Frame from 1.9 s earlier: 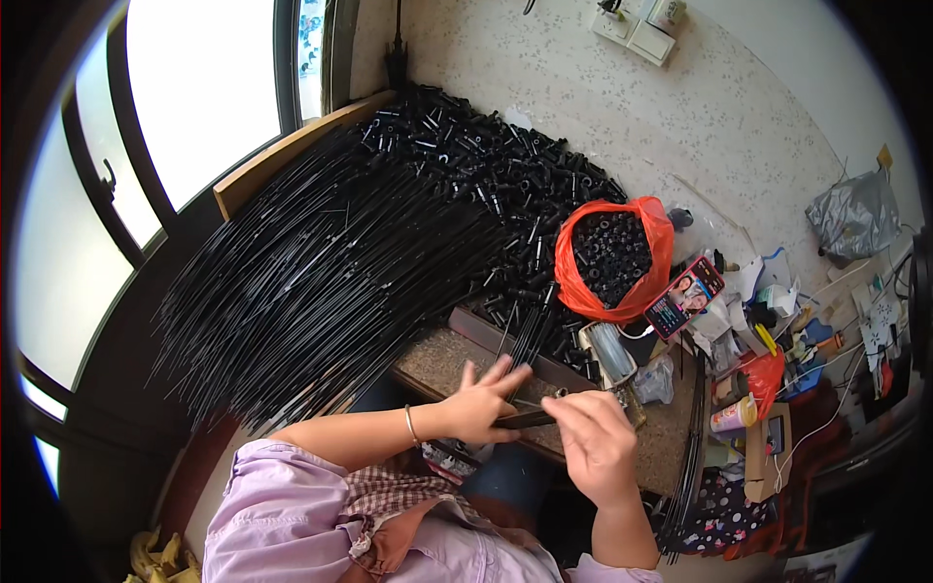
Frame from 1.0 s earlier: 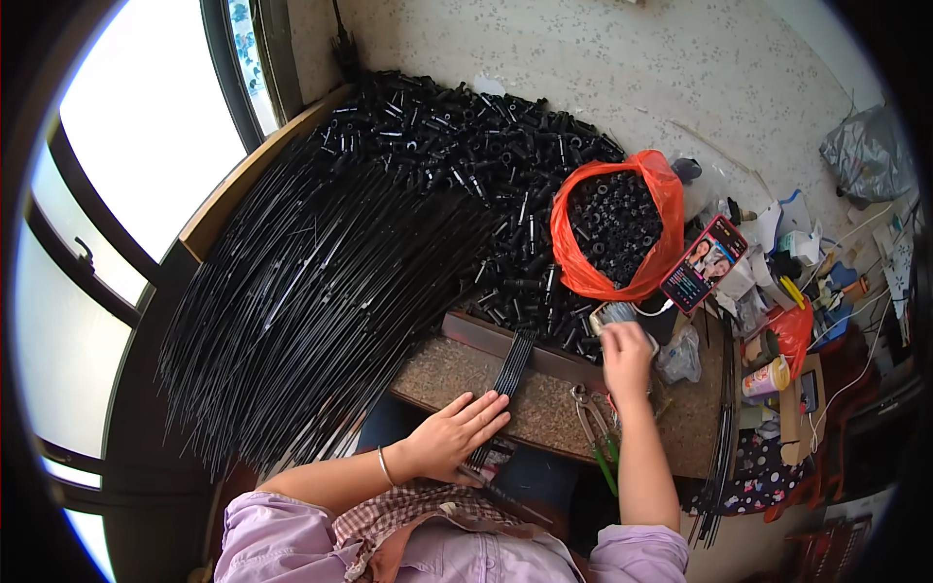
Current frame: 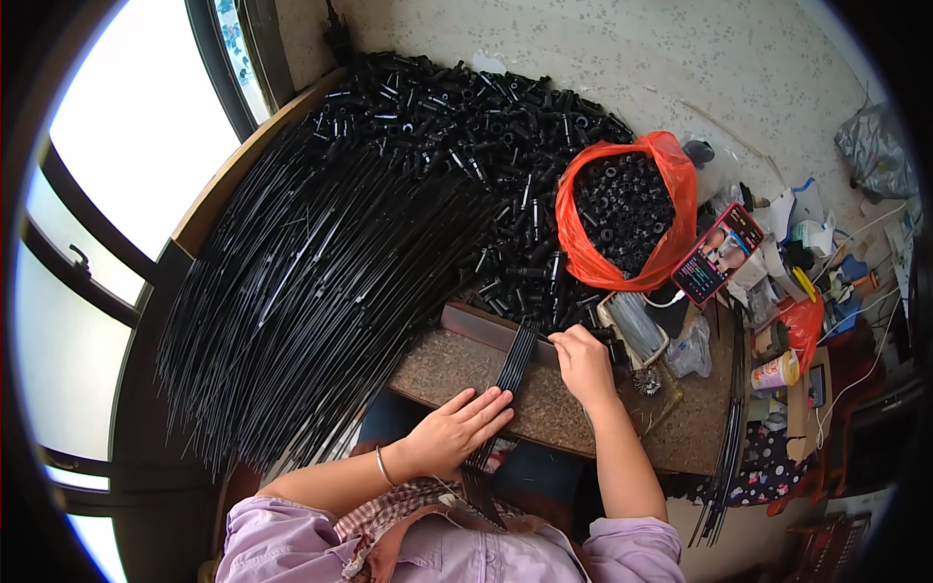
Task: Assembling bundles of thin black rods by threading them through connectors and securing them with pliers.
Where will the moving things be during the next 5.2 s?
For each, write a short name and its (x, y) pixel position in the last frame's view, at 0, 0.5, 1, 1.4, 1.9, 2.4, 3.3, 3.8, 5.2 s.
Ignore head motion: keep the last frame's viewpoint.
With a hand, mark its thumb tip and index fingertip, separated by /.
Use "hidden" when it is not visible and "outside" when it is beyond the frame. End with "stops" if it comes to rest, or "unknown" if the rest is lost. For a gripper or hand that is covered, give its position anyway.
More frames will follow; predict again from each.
bundle of thin black rods: (491, 417) (491, 414) (485, 421) (480, 428) (481, 426) (483, 423) (474, 437) (492, 434) (479, 455)
thin metal wire: (541, 337) (534, 333) (521, 335) (514, 326) (527, 325) hidden hidden hidden hidden
thin metal wire: hidden hidden hidden hidden hidden hidden hidden (544, 350) (520, 369)
right hand: (571, 359)/(564, 354) (569, 356)/(561, 349) (552, 358)/(548, 352) (532, 336)/(528, 334) (544, 336)/(545, 333) (570, 365)/(568, 359) (633, 361)/(637, 361) (582, 372)/(575, 365) (547, 398)/(546, 371)

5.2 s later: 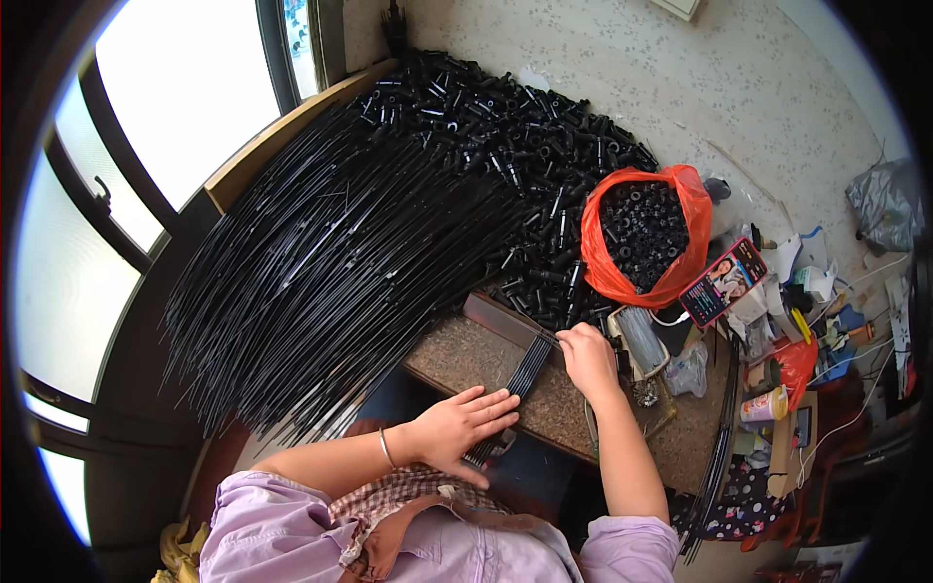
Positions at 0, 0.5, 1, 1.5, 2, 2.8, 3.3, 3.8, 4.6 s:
bundle of thin black rods: (503, 412) (481, 554) (487, 492) (734, 522) (541, 477) (532, 462) (510, 517) (497, 514) (476, 517)
thin metal wire: (548, 337) hidden hidden hidden hidden (571, 395) (554, 446) (541, 450) (523, 451)
left hand: (489, 484)/(524, 427) (491, 539)/(514, 495) (531, 510)/(530, 516) outside (590, 552)/(646, 500) (589, 244)/(585, 245) (532, 310)/(524, 305) (531, 334)/(532, 334) (519, 459)/(518, 440)
right hand: (570, 365)/(571, 341) outside (490, 571)/(469, 545) (736, 544)/(720, 516) (565, 467)/(552, 451) (593, 415)/(580, 410) (571, 468)/(562, 464) (553, 470)/(550, 465) (532, 472)/(529, 468)

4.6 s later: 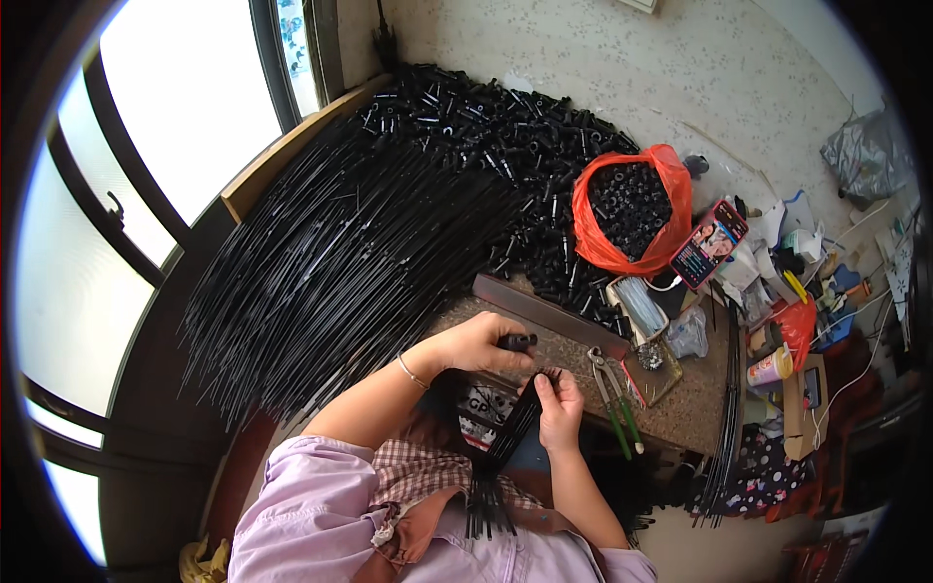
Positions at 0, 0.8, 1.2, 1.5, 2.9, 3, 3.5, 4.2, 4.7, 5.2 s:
bundle of thin black rods: (504, 442) (492, 441) (495, 427) (491, 427) (493, 437) (495, 437) (495, 440) (498, 441) (504, 451) (511, 445)
long black plastic connector: (516, 343) (476, 351) (477, 339) (472, 337) (472, 348) (478, 350) (479, 357) (480, 350) (480, 359) (491, 354)
thin metal wire: (541, 372) (530, 371) (526, 358) (518, 359) (516, 361) (517, 362) (515, 364) (510, 359) (505, 376) (514, 370)
left hand: (538, 374)/(535, 361) (513, 380)/(522, 366) (514, 370)/(518, 359) (508, 367)/(514, 355) (518, 377)/(519, 359) (521, 376)/(521, 361) (522, 382)/(524, 365) (517, 377)/(519, 366) (512, 396)/(513, 388) (516, 396)/(515, 388)
right hand: (551, 390)/(548, 389) (541, 386)/(549, 379) (539, 375)/(547, 369) (530, 377)/(537, 371) (531, 374)/(536, 368) (529, 377)/(534, 372) (534, 379)/(539, 379) (530, 383)/(519, 375) (532, 395)/(516, 392) (537, 394)/(523, 391)

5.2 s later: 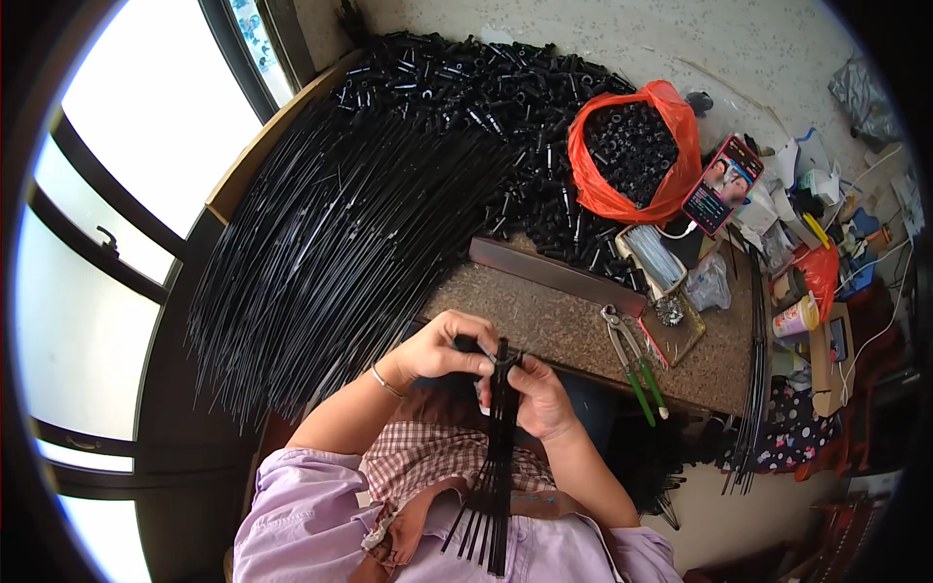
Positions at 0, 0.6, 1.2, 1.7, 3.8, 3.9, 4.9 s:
bundle of thin black rods: (499, 449) (483, 461) (489, 447) (497, 466) (503, 409) (502, 409) (508, 375)
short black plastic connector: (503, 354) (505, 393) (510, 380) hidden hidden hidden hidden
long black plastic connector: (465, 344) (508, 342) (515, 329) (508, 351) (537, 393) (534, 395) (523, 334)
left hand: (499, 392)/(498, 381) (537, 347)/(563, 347) (526, 357)/(525, 346) (529, 375)/(524, 367) (527, 460)/(539, 421) (527, 457)/(540, 419) (547, 422)/(545, 371)
right hand: (525, 387)/(510, 384) (523, 400)/(520, 400) (529, 381)/(526, 384) (531, 405)/(521, 397) (546, 441)/(553, 416) (545, 439)/(555, 417) (541, 402)/(562, 387)

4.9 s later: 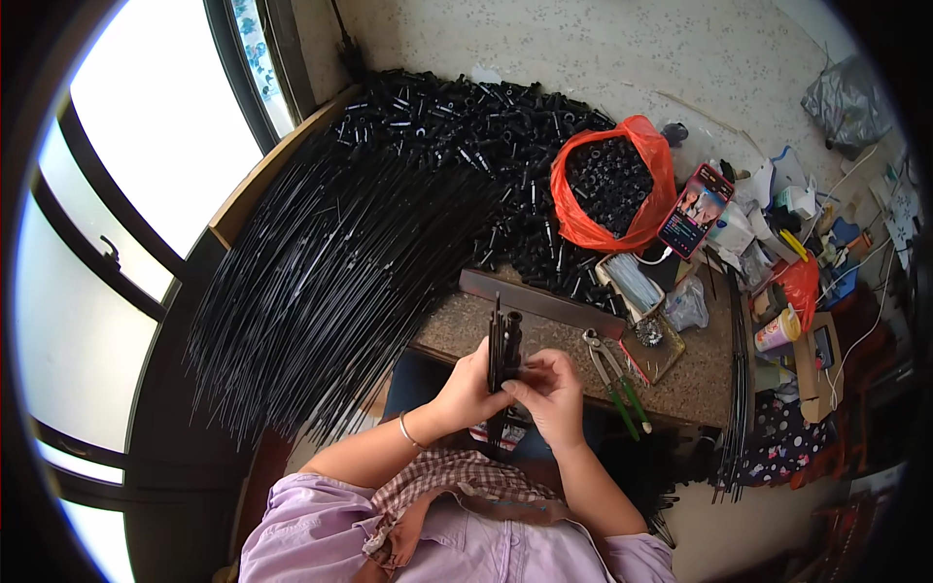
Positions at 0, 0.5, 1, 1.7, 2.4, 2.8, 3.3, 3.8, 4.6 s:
bundle of thin black rods: (500, 372) (505, 358) (537, 367) (418, 376) (457, 376) (463, 374) (462, 353) (454, 345) (451, 342)
green-handled pliers: (614, 380) (614, 380) (614, 380) (569, 411) (540, 451) (547, 449) (545, 435) (539, 430) (544, 410)
long black plastic connector: (512, 338) (516, 338) (567, 351) (438, 332) (489, 361) (507, 349) (500, 330) (494, 324) (478, 318)
left hand: (533, 413)/(530, 368) (528, 389)/(535, 370) (549, 404)/(560, 367) (496, 491)/(496, 330) (504, 506)/(525, 370) (494, 499)/(521, 397) (486, 480)/(515, 367) (499, 448)/(499, 370) (513, 420)/(498, 352)
right hand: (527, 394)/(545, 382) (524, 380)/(547, 355) (564, 413)/(577, 405) (574, 522)/(586, 509) (543, 533)/(531, 521) (519, 528)/(517, 499) (513, 515)/(513, 478) (506, 495)/(499, 453) (514, 477)/(520, 460)

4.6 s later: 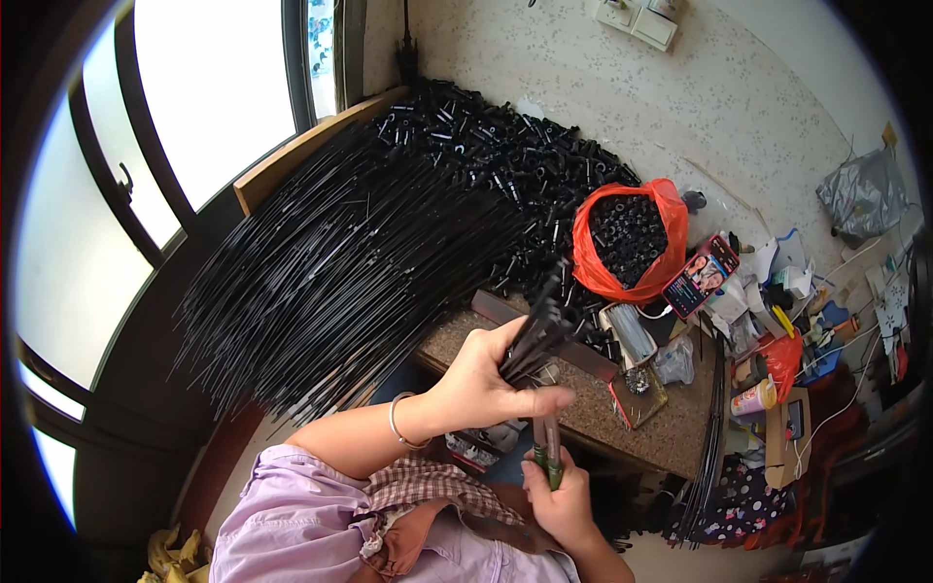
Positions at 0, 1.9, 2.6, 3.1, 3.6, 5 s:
bundle of thin black rods: (528, 347) (514, 341) (531, 317) (504, 337) (502, 333) (607, 320)
green-handled pliers: (547, 434) (617, 399) (598, 421) (565, 426) (548, 436) (649, 340)
long black plastic connector: (554, 329) (542, 299) (548, 309) (525, 320) (521, 314) (613, 318)
left hand: (573, 415)/(563, 360) (552, 378)/(549, 369) (578, 359)/(571, 349) (563, 436)/(552, 354) (554, 440)/(548, 362) (642, 373)/(633, 335)
right hand: (538, 481)/(543, 467) (664, 461)/(666, 446) (599, 471)/(617, 435) (573, 492)/(581, 470) (552, 486)/(557, 469) (664, 370)/(671, 360)

